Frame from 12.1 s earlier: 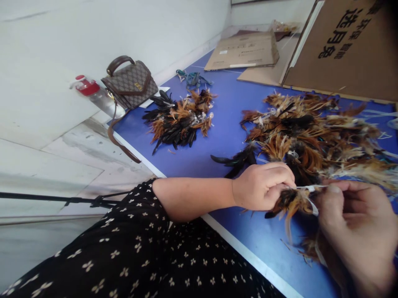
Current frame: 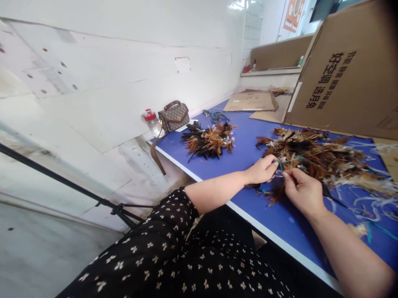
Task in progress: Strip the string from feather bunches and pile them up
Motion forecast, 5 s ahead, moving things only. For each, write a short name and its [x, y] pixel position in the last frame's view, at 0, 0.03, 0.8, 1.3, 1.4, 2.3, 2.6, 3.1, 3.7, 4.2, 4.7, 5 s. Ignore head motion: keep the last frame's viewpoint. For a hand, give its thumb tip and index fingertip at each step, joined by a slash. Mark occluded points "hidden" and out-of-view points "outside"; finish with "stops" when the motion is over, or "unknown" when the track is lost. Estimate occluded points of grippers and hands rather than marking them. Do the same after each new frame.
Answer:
black feather bunch: [267, 174] [267, 174] [269, 176] [271, 178] [271, 179] [272, 180] [273, 180] [273, 181] [273, 179] [272, 182] [269, 184] [267, 183]
teal string: [286, 163] [286, 163] [279, 171] [281, 168] [283, 168] [284, 168] [285, 169] [288, 169] [287, 166] [286, 168] [287, 170] [289, 170]
left hand: [279, 164]/[280, 166] [279, 164]/[280, 166] [279, 166]/[280, 168] [278, 171]/[279, 167] [279, 172]/[280, 168] [281, 171]/[282, 169] [282, 172]/[284, 171] [289, 171]/[285, 171] [287, 167]/[283, 167] [285, 173]/[282, 172] [291, 172]/[285, 172] [292, 171]/[286, 172]
right hand: [283, 174]/[282, 176] [283, 174]/[282, 176] [283, 170]/[286, 171] [279, 172]/[282, 175] [280, 172]/[283, 175] [287, 170]/[288, 168] [287, 171]/[287, 170] [288, 173]/[292, 172] [289, 170]/[294, 168] [287, 171]/[290, 173] [288, 173]/[292, 174] [289, 171]/[294, 172]

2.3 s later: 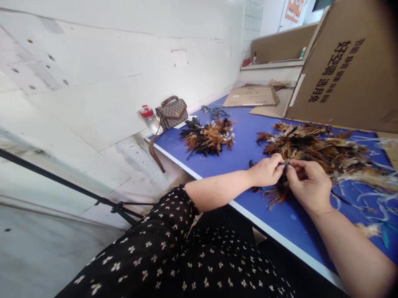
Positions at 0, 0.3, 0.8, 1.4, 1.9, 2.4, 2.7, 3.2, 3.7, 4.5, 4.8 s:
black feather bunch: [274, 176] [275, 177] [275, 178] [275, 176] [274, 179] [271, 181] [268, 180] [268, 181] [268, 177] [264, 179] [264, 179]
teal string: [286, 164] [287, 165] [290, 165] [290, 162] [288, 165] [289, 167] [292, 166] [294, 175] [300, 166] [290, 166] [293, 168]
left hand: [283, 167]/[284, 166] [284, 169]/[286, 168] [292, 167]/[287, 168] [289, 164]/[285, 163] [287, 169]/[284, 168] [294, 169]/[287, 168] [296, 168]/[289, 169] [293, 174]/[289, 174] [291, 172]/[291, 173] [293, 171]/[286, 172] [291, 171]/[283, 171]
right hand: [290, 167]/[290, 165] [289, 168]/[290, 167] [290, 169]/[294, 168] [292, 166]/[296, 164] [290, 167]/[292, 169] [291, 169]/[295, 170] [292, 168]/[296, 168] [293, 164]/[297, 167] [302, 167]/[306, 166] [294, 166]/[295, 167] [302, 163]/[303, 164]

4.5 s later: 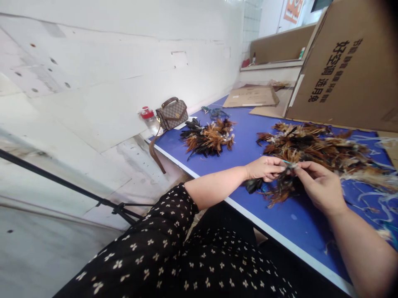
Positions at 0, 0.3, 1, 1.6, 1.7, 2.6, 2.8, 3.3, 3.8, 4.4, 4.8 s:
black feather bunch: [264, 179] [264, 179] [273, 175] [254, 158] [253, 159] [256, 165] [254, 165] [254, 168] stops
dark brown feather bunch with pale quills: hidden hidden hidden hidden hidden [307, 133] [295, 149] [280, 160] stops
left hand: [293, 170]/[286, 172] [291, 171]/[283, 171] [290, 166]/[286, 158] [256, 134]/[256, 138] [253, 133]/[253, 138] [267, 136]/[267, 146] [266, 134]/[265, 146] [272, 140]/[267, 150] [278, 154]/[268, 157] [279, 150]/[271, 154] [275, 147]/[278, 148]
right hand: [294, 166]/[295, 167] [302, 163]/[303, 164] [293, 165]/[294, 165] [299, 166]/[304, 166] [303, 157]/[306, 155] [311, 137]/[313, 140] [299, 149]/[300, 155] [295, 154]/[295, 159] [278, 162]/[279, 168] [277, 162]/[278, 175] [277, 162]/[274, 167]

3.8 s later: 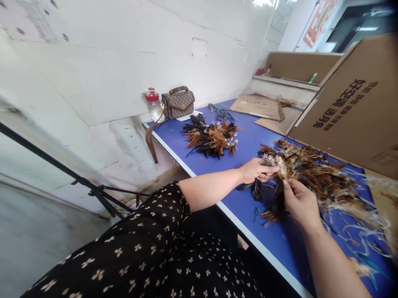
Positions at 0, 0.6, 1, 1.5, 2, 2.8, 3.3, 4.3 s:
black feather bunch: [257, 185] [256, 183] [256, 182] [257, 183] [256, 178] [255, 182] [253, 170] [261, 187]
dark brown feather bunch with pale quills: [280, 182] [280, 181] [283, 181] [282, 181] [276, 177] [279, 177] [257, 172] [285, 182]
left hand: [284, 173]/[271, 173] [286, 170]/[275, 170] [283, 166]/[282, 167] [281, 162]/[280, 166] [279, 158]/[267, 162] [283, 167]/[269, 166] [265, 142]/[263, 150] [291, 169]/[283, 171]
right hand: [280, 180]/[277, 185] [279, 180]/[275, 192] [280, 181]/[273, 184] [288, 178]/[279, 184] [296, 177]/[289, 180] [291, 178]/[283, 186] [359, 186]/[353, 191] [290, 187]/[289, 189]

